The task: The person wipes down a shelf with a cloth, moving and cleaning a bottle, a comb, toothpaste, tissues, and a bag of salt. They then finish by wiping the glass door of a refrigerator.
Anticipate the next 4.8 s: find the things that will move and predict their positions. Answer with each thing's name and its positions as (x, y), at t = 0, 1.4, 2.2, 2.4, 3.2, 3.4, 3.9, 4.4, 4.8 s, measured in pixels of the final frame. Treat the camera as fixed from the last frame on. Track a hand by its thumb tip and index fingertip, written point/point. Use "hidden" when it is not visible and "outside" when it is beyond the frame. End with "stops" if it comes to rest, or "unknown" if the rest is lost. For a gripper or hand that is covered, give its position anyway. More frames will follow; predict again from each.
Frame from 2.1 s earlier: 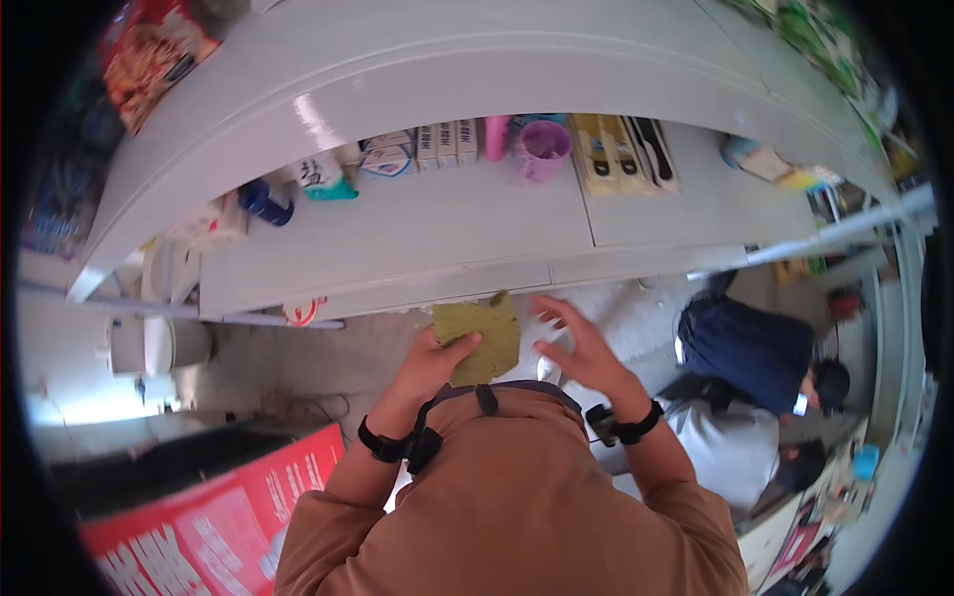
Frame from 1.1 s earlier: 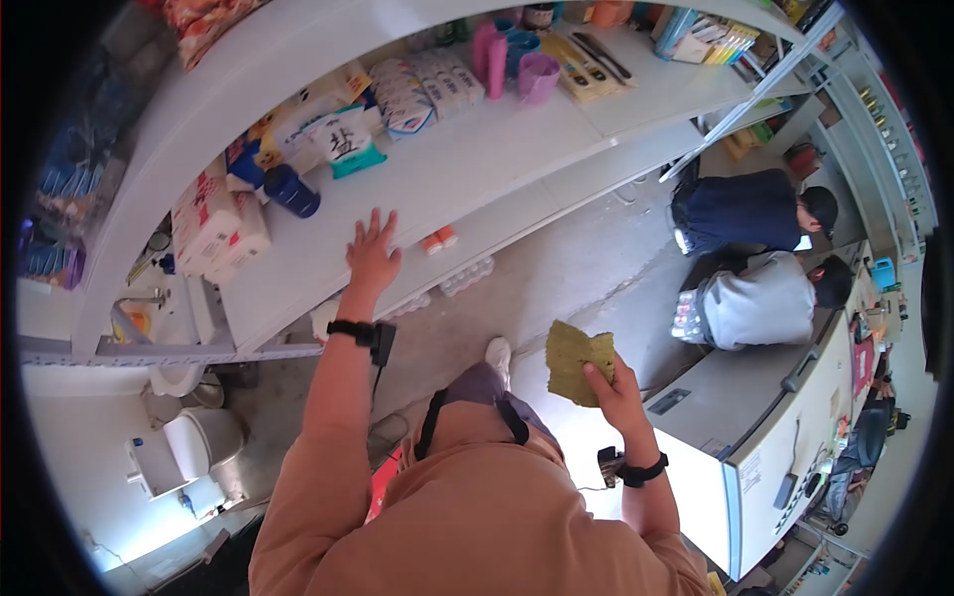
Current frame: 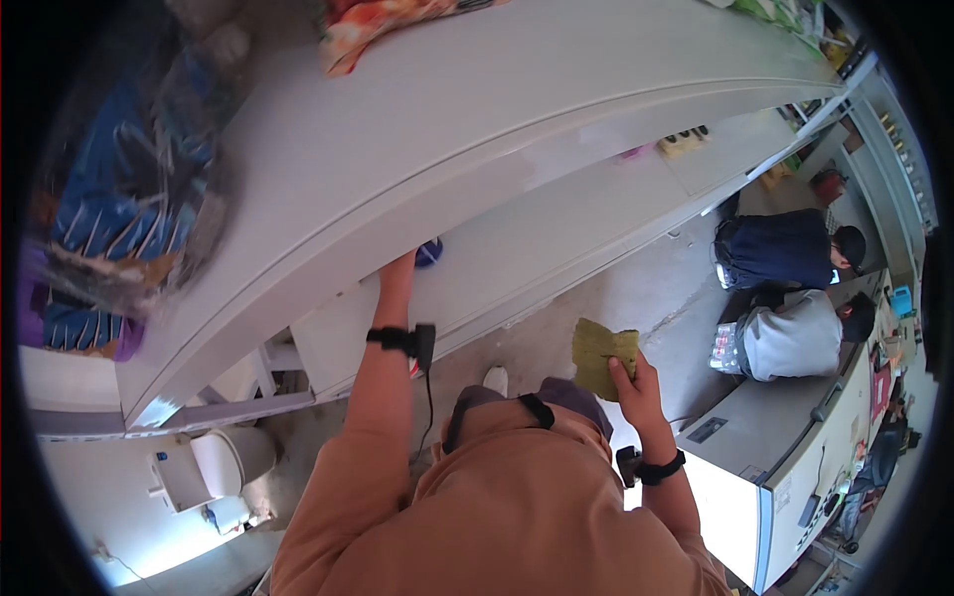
green cleaning cloth: (602, 358) (706, 365) (734, 320) (677, 366) (591, 261) (509, 303) (473, 287) (504, 275) (526, 291)
dark blue bottle: (426, 250) (647, 339) (717, 373) (660, 310) (545, 298) (482, 304) (439, 321) (465, 309) (500, 300)
left hand: (423, 231)/(394, 217) (629, 396)/(636, 334) (708, 334)/(656, 288) (655, 330)/(605, 279) (545, 306)/(494, 241) (473, 294)/(461, 245) (428, 316)/(406, 262) (460, 314)/(418, 264) (500, 288)/(480, 272)
right hand: (616, 357)/(615, 344) (710, 407)/(714, 366) (738, 383)/(732, 333) (682, 413)/(689, 377) (557, 333)/(559, 257) (509, 363)/(524, 277) (465, 355)/(475, 266) (476, 335)/(472, 275) (531, 331)/(525, 263)

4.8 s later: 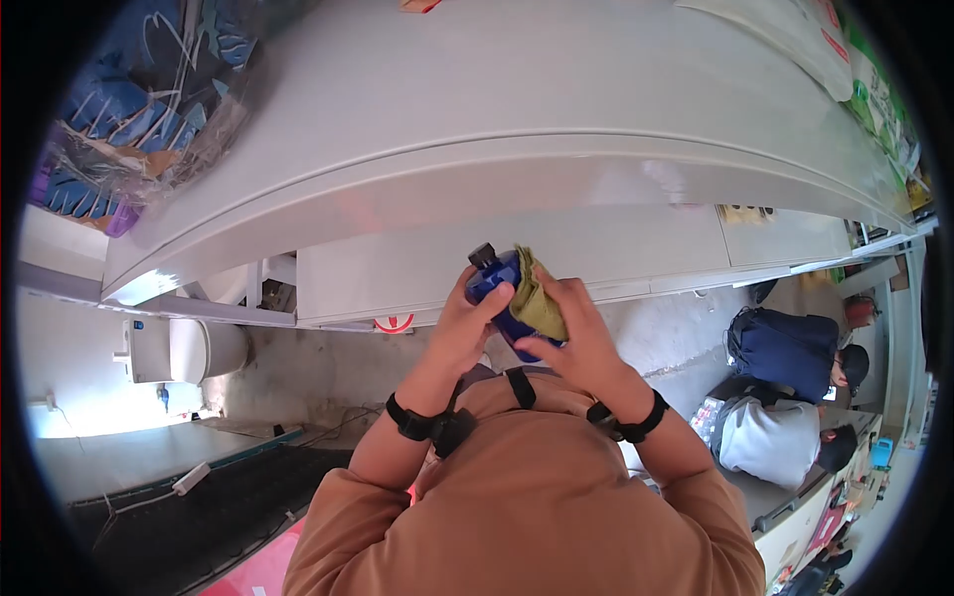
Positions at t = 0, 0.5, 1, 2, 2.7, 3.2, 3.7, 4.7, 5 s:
green cleaning cloth: (535, 299) (639, 341) (709, 390) (677, 371) (547, 332) (554, 405) (540, 400) (453, 539) (409, 531)
dark blue bottle: (505, 298) (435, 217) (425, 193) stops
small white and blue soap box: (581, 172) (581, 172) (581, 172) (581, 172) (581, 172) (583, 177) (574, 434) (476, 567) (468, 543)
left hand: (510, 287)/(497, 261) (445, 207)/(421, 179) (677, 412)/(683, 349) outside (530, 325)/(535, 304) (522, 408)/(528, 386) (500, 420)/(554, 372) (435, 580)/(430, 494) (439, 552)/(389, 487)
right hand: (524, 340)/(545, 271) (636, 345)/(638, 336) (705, 396)/(709, 387) (676, 378)/(675, 367) (609, 215)/(614, 190) (594, 191)/(594, 173) (582, 461)/(563, 443) (492, 573)/(472, 563) (483, 546)/(470, 513)

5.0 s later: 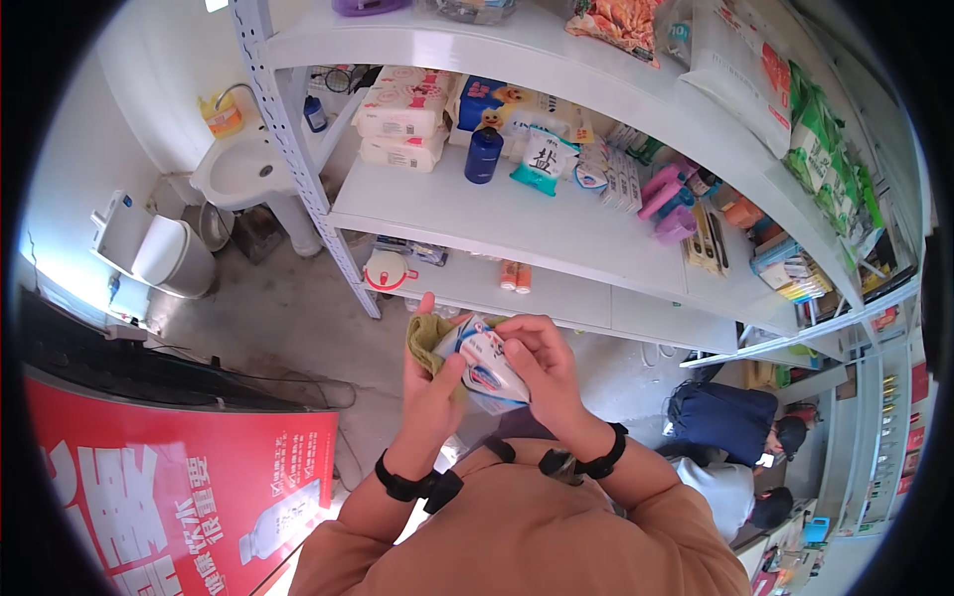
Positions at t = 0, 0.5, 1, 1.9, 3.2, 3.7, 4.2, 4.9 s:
green cleaning cloth: (428, 341) (498, 310) (543, 267) (537, 279) (496, 293) (627, 237) (643, 231) (622, 287)
small white and blue soap box: (486, 365) (540, 308) (599, 201) (591, 183) stops
white and blue toothpaste box: (614, 176) (614, 176) (614, 176) (621, 235) (471, 298) (618, 244) (647, 239) (640, 196)
left hand: (461, 357)/(421, 296) (519, 311)/(495, 271) (533, 257)/(515, 236) (524, 265)/(515, 250) (450, 296)/(471, 279) (590, 219)/(604, 211) (635, 226)/(614, 212) (617, 270)/(607, 267)
right hand: (510, 353)/(503, 320) (548, 319)/(555, 282) (602, 212)/(605, 190) (619, 267)/(630, 240) (509, 393)/(489, 354) (635, 322)/(627, 298) (664, 300)/(663, 268) (635, 213)/(641, 189)

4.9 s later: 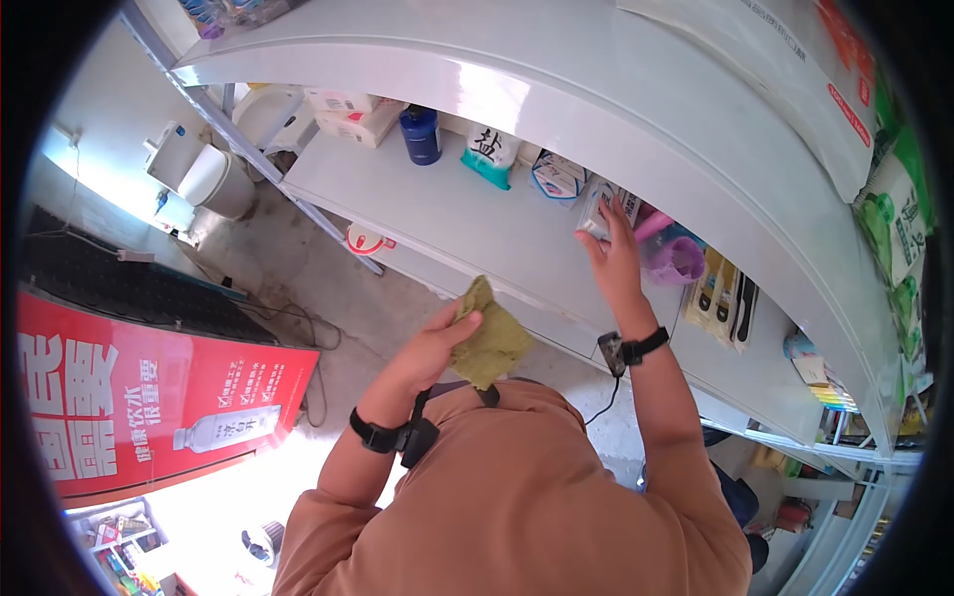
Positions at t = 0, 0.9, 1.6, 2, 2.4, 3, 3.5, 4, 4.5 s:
green cleaning cloth: (489, 335) (440, 346) (412, 375) (362, 305) (470, 306) (513, 300) (354, 368) (361, 372) (372, 314)
white and blue toothpaste box: (595, 210) (595, 186) stops
white and blue toothpaste box: (616, 204) (587, 258) (424, 309) (315, 317) (448, 300) (481, 328) (354, 313) (390, 320) (601, 270)
left hand: (476, 312)/(489, 301) (425, 324)/(440, 313) (397, 344)/(446, 341) (295, 306)/(333, 285) (367, 289)/(430, 271) (448, 297)/(459, 265) (338, 319)/(368, 308) (344, 366)/(370, 329) (345, 298)/(363, 280)
right hand: (579, 233)/(603, 201) (564, 306)/(580, 269) (418, 399)/(410, 351) (368, 403)/(325, 370) (468, 405)/(441, 366) (511, 410)/(484, 391) (387, 394)/(351, 355) (373, 392)/(376, 351) (589, 293)/(616, 287)

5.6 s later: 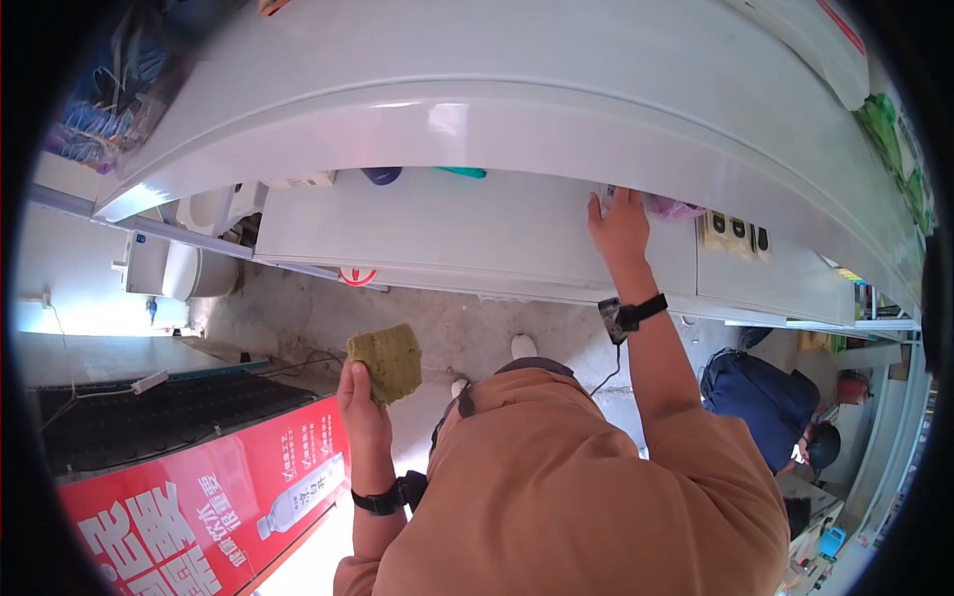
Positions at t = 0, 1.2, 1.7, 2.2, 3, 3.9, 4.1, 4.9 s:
green cleaning cloth: (386, 362) (525, 479) (608, 482) (690, 430) (628, 436) (501, 402) (490, 380) (419, 335)
white and blue toothpaste box: (611, 197) (526, 449) (619, 475) (676, 469) (597, 504) (524, 368) (598, 307) (622, 218)
left hand: (355, 364)/(363, 341) (517, 455)/(544, 413) (603, 468)/(598, 411) (635, 458)/(652, 423) (563, 459)/(577, 413) (488, 400)/(503, 387) (470, 376)/(485, 365) (401, 334)/(409, 321)
right hand: (593, 202)/(611, 187) (540, 480)/(543, 457) (617, 497)/(621, 487) (658, 489)/(655, 489) (591, 518)/(616, 491) (537, 423)/(558, 371) (624, 341)/(626, 306) (609, 213)/(616, 225)

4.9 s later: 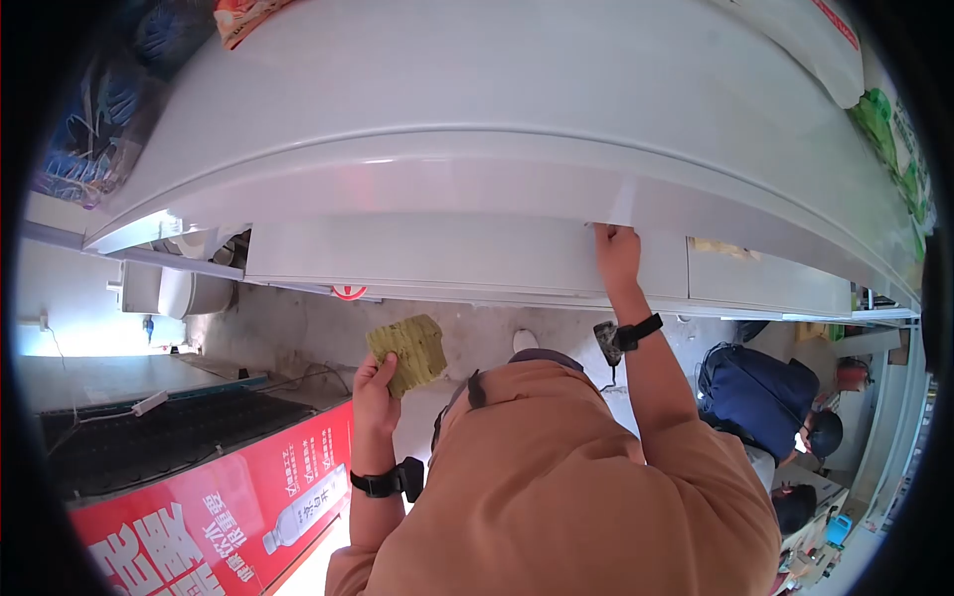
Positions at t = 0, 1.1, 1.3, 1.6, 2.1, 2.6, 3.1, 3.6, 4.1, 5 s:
green cleaning cloth: (408, 353) (423, 381) (383, 402) (385, 400) (398, 392) (598, 410) (718, 281) (691, 284) (548, 260) (266, 252)
white and blue toothpaste box: (608, 226) (595, 169) stops
left hand: (390, 354)/(398, 340) (406, 380)/(415, 364) (371, 405)/(375, 388) (370, 403)/(375, 389) (389, 393)/(397, 376) (529, 408)/(543, 396) (566, 289)/(560, 255) (581, 292)/(568, 259) (558, 284)/(543, 251) (285, 246)/(268, 231)
right hand: (595, 221)/(603, 232) (571, 189)/(592, 159) (568, 162)/(579, 151) (569, 187)/(590, 168) (562, 270)/(592, 229) (616, 407)/(621, 397) (705, 294)/(722, 273) (677, 302)/(689, 271) (539, 286)/(543, 249) (471, 281)/(484, 245)

